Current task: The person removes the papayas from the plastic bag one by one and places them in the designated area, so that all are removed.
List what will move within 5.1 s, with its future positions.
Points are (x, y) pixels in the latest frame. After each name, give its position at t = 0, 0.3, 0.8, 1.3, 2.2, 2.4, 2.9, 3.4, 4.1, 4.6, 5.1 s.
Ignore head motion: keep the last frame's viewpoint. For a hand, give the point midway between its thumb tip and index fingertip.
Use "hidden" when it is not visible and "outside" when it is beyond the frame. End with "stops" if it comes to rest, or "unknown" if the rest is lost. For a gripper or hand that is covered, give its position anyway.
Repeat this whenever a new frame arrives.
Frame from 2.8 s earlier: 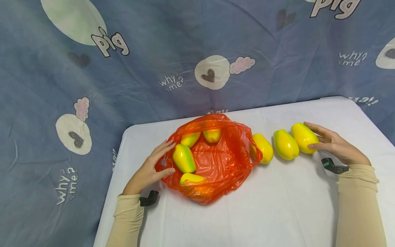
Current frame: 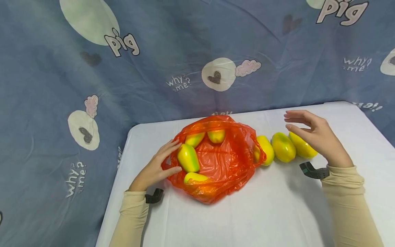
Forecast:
yellow-green papaya: (216, 133) (216, 133) (216, 133) (216, 133) (213, 133) (213, 134) (213, 134) (214, 136) (217, 133) (235, 140) (261, 162)
right hand: (279, 121) (249, 130) (215, 143) (206, 137) (202, 132) (201, 133) (201, 134) (201, 135) (210, 130) (231, 136) (258, 161)

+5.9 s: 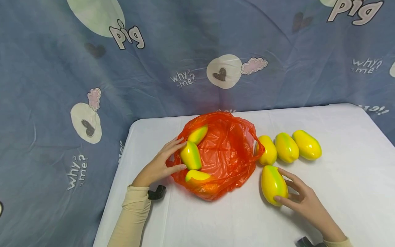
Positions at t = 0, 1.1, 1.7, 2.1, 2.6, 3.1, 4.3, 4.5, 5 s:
right hand: (269, 180) (267, 184) (277, 178) (275, 166) (254, 154) (228, 144) (190, 142) (188, 139) (190, 135)

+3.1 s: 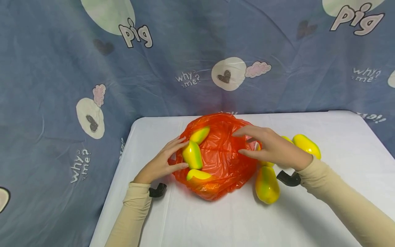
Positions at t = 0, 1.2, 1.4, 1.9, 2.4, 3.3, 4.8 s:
yellow-green papaya: (199, 134) (197, 137) (197, 138) (201, 135) (210, 141) (212, 140) (267, 142)
right hand: (230, 145) (192, 141) (190, 139) (193, 135) (194, 137) (201, 134) (263, 133)

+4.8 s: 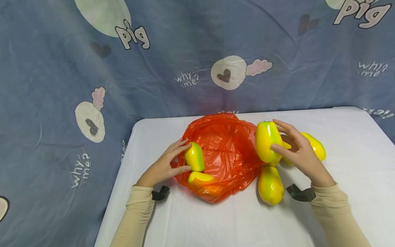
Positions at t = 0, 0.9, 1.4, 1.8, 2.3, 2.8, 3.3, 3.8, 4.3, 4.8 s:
yellow-green papaya: (269, 142) (295, 163) (302, 173) (300, 178) (301, 180) (300, 180) (299, 180) (295, 192) stops
right hand: (265, 133) (289, 157) (293, 165) (290, 170) (290, 170) (292, 170) (298, 169) (310, 162) (288, 146) (238, 145)

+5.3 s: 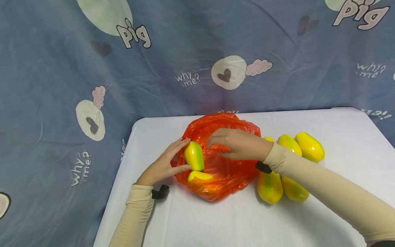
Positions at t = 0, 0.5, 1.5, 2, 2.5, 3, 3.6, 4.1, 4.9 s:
yellow-green papaya: (194, 156) (194, 156) (204, 157) (203, 159) (204, 160) (207, 159) (215, 151) (235, 142) (280, 142)
right hand: (207, 152) (190, 158) (190, 153) (194, 161) (193, 161) (195, 158) (204, 150) (226, 138) (277, 137)

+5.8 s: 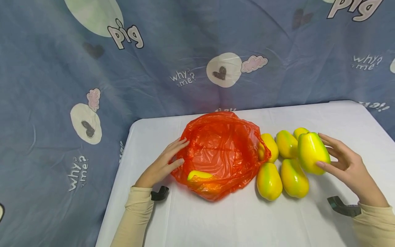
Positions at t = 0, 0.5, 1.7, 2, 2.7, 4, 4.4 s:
yellow-green papaya: (314, 154) (323, 168) (317, 174) stops
right hand: (309, 149) (317, 162) (312, 167) (312, 167) (316, 151) (235, 143) (213, 153)

